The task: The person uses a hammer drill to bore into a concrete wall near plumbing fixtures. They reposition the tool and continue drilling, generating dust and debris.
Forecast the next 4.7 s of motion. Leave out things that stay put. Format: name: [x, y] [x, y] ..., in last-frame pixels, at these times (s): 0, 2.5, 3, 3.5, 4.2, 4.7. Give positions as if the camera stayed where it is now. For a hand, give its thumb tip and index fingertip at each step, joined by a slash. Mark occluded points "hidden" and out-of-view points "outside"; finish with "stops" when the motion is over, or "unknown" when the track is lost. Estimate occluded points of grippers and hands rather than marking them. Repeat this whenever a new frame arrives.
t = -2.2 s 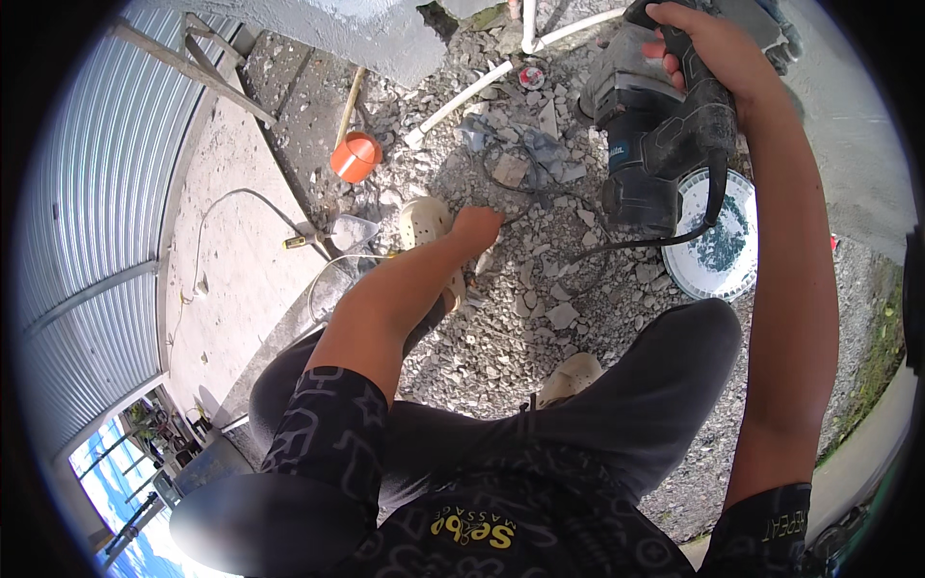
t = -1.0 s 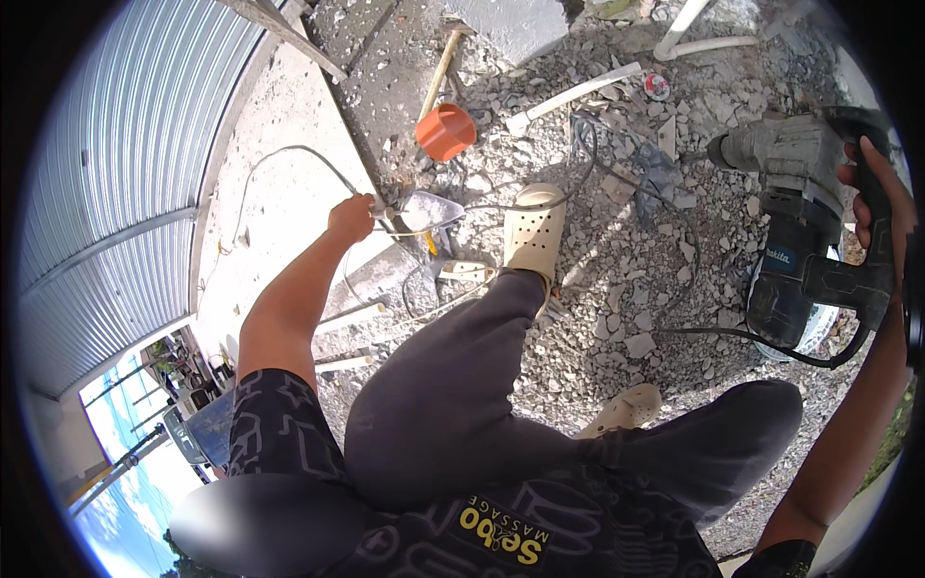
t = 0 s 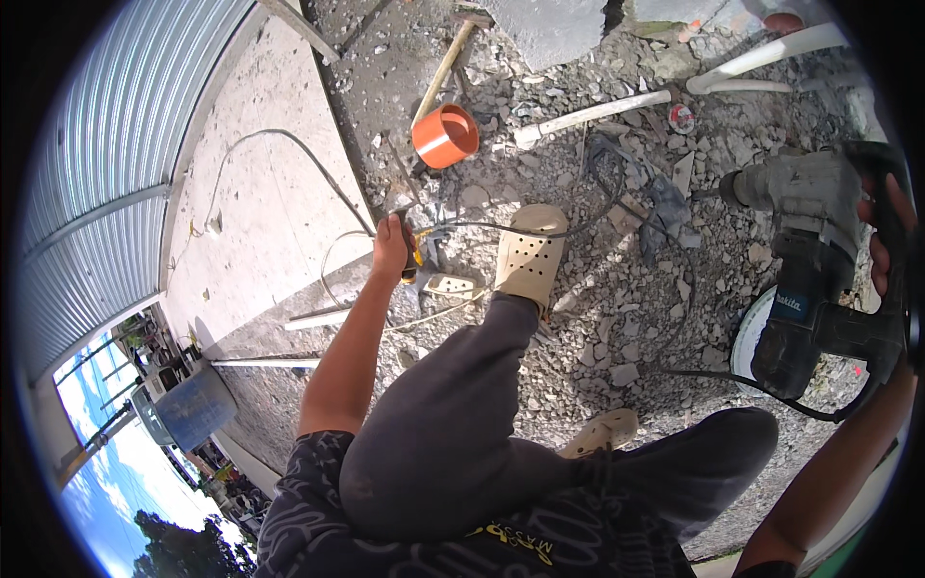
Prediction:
grey and black hammer drill: [812, 253] [817, 266] [816, 258] [817, 267] [818, 280] [775, 336]
metal trowel: [402, 185] [385, 157] [382, 168] [372, 160] [371, 144] [371, 144]
left hand: [391, 211]/[402, 221] [362, 181]/[370, 199] [371, 186]/[380, 202] [372, 181]/[355, 195] [638, 209]/[635, 196] [771, 294]/[758, 302]

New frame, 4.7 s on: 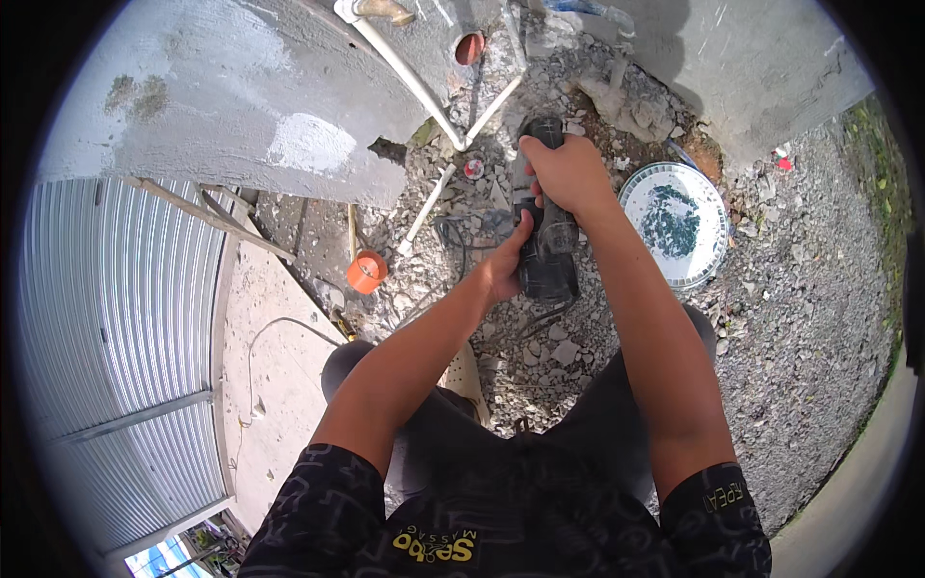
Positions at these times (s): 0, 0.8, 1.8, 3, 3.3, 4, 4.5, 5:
grey and black hammer drill: [543, 224] [512, 262] [456, 263] [466, 249] [467, 252] [465, 254] [462, 251] [459, 247]
left hand: [520, 209]/[557, 220] [514, 295]/[513, 267] [453, 302]/[443, 266] [461, 290]/[430, 257] [459, 293]/[429, 259] [457, 296]/[425, 260] [454, 292]/[425, 258] [452, 289]/[426, 254]
right hand: [524, 144]/[533, 172] [576, 250]/[570, 249] [513, 269]/[504, 270] [517, 261]/[509, 265] [516, 265]/[508, 268] [514, 267]/[507, 271] [510, 265]/[503, 268] [509, 260]/[502, 264]

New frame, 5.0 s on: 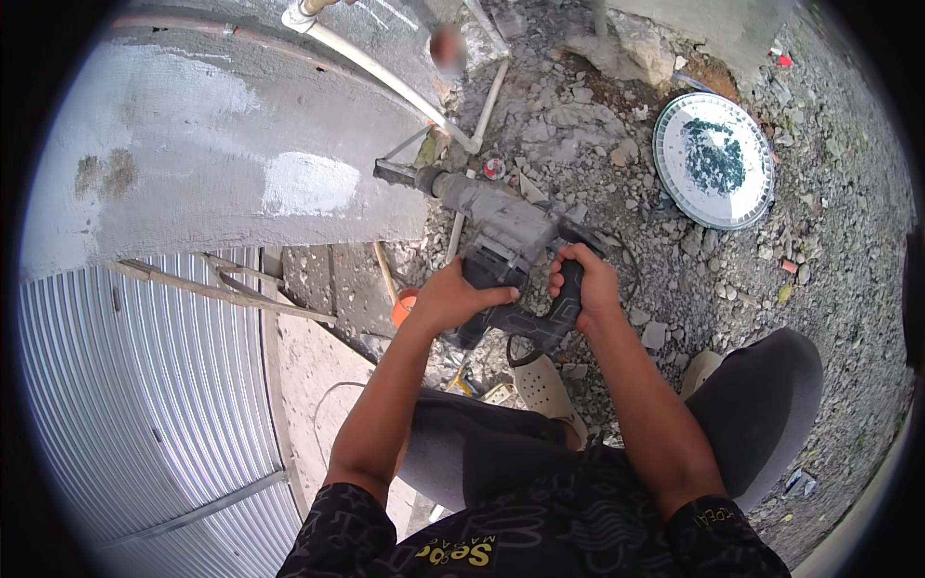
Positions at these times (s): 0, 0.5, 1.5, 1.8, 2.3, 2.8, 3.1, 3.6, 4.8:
grey and black hammer drill: [506, 249] [502, 251] [488, 261] [471, 258] [518, 277] [505, 289] [504, 291] [502, 291] [497, 276]
left hand: [513, 298]/[472, 270] [506, 300]/[467, 273] [493, 310]/[477, 284] [474, 312]/[468, 284] [517, 319]/[508, 294] [502, 338]/[487, 308] [505, 344]/[491, 315] [498, 343]/[485, 317] [503, 331]/[475, 309]
right hand: [567, 246]/[560, 253] [560, 250]/[555, 259] [543, 257]/[535, 265] [520, 259]/[516, 269] [573, 263]/[569, 272] [581, 273]/[567, 294] [571, 284]/[564, 296] [566, 285]/[557, 294] [557, 282]/[552, 293]

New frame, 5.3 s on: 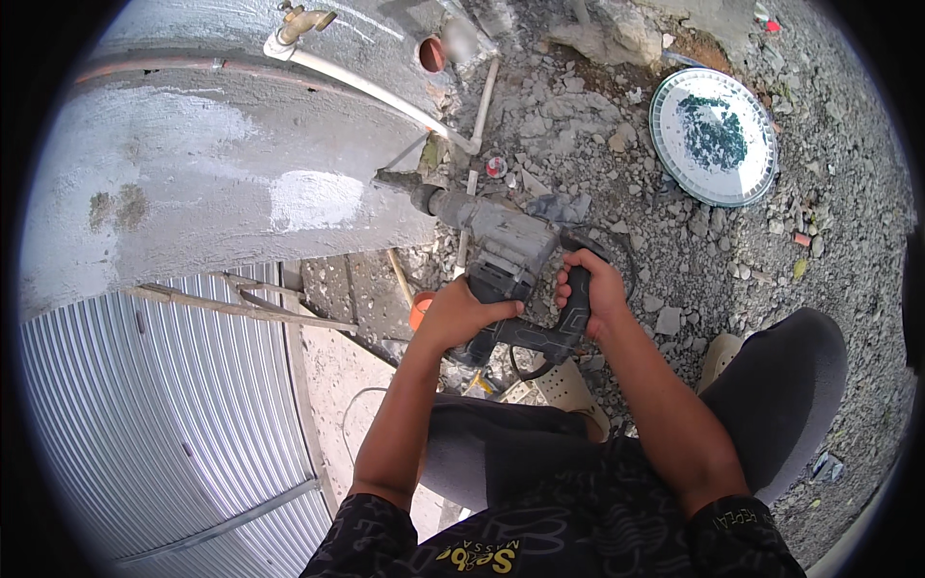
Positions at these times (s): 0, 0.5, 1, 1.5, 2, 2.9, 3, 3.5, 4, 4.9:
grey and black hammer drill: [509, 260] [504, 257] [500, 254] [522, 247] [528, 248] [521, 259] [517, 257] [517, 252] [519, 220] [518, 207]
left hand: [517, 310]/[490, 293] [513, 311]/[486, 292] [501, 300]/[483, 281] [534, 295]/[509, 279] [544, 297]/[515, 283] [538, 313]/[513, 294] [534, 313]/[509, 294] [526, 299]/[498, 286] [541, 260]/[512, 251] [541, 245]/[509, 236]
right hand: [569, 253]/[567, 264] [568, 255]/[566, 266] [556, 249]/[553, 257] [585, 236]/[582, 245] [595, 232]/[592, 241] [591, 247]/[586, 255] [586, 246]/[582, 255] [575, 240]/[575, 251] [576, 193]/[581, 203] [573, 174]/[571, 185]

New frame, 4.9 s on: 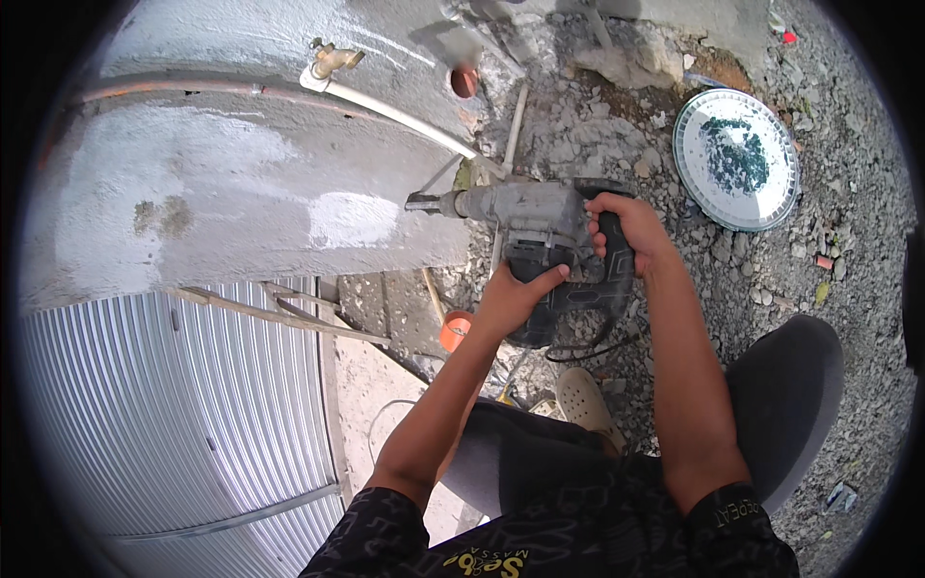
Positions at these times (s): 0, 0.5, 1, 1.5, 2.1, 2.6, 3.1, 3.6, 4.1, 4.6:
grey and black hammer drill: [542, 234] [534, 233] [542, 238] [527, 238] [530, 301] [516, 306] [512, 306] [510, 305] [526, 291] [541, 289]
left hand: [562, 271]/[535, 261] [555, 271]/[535, 259] [559, 277]/[533, 265] [545, 276]/[524, 264] [533, 343]/[509, 327] [519, 353]/[478, 322] [513, 355]/[479, 322] [506, 352]/[479, 320] [528, 333]/[505, 317] [546, 337]/[521, 316]
right hand: [593, 203]/[592, 213] [584, 203]/[582, 213] [595, 213]/[589, 221] [576, 210]/[575, 221] [586, 298]/[582, 307] [564, 308]/[564, 318] [565, 313]/[560, 319] [563, 312]/[558, 319] [578, 287]/[576, 299] [610, 283]/[604, 296]

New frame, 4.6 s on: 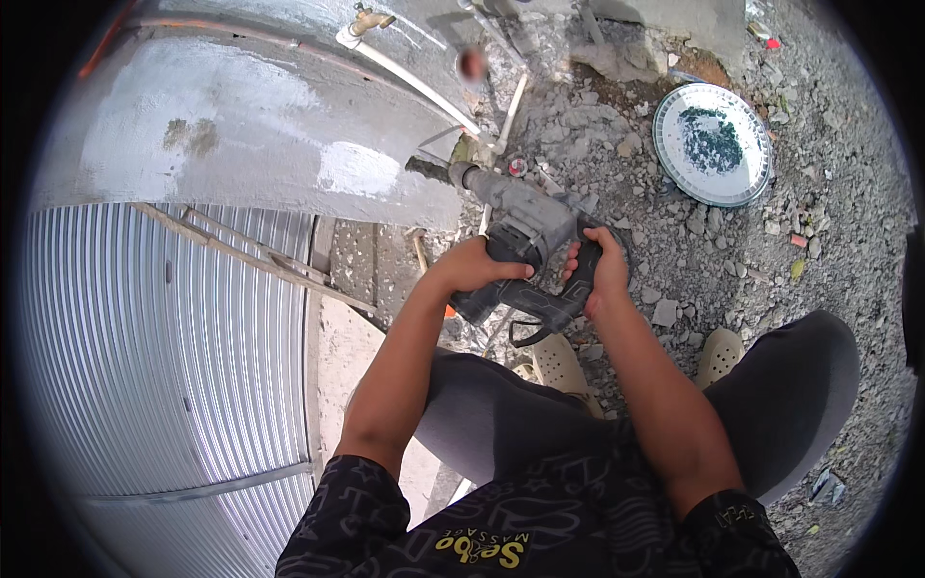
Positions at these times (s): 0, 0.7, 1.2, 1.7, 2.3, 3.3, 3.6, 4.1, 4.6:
grey and black hammer drill: [523, 234] [514, 228] [520, 216] [504, 248] [498, 247] [501, 227] [499, 220] [497, 215] [497, 224]
left hand: [526, 275]/[503, 264] [514, 269]/[494, 254] [527, 256]/[499, 243] [501, 289]/[463, 271] [493, 292]/[459, 272] [502, 268]/[478, 251] [501, 262]/[478, 250] [501, 254]/[480, 241] [498, 266]/[476, 251]
right hand: [587, 232]/[581, 244] [572, 219]/[570, 230] [577, 209]/[574, 217] [553, 260]/[551, 268] [550, 261]/[548, 270] [560, 226]/[553, 233] [557, 217]/[550, 226] [552, 208]/[547, 219] [551, 224]/[545, 233]

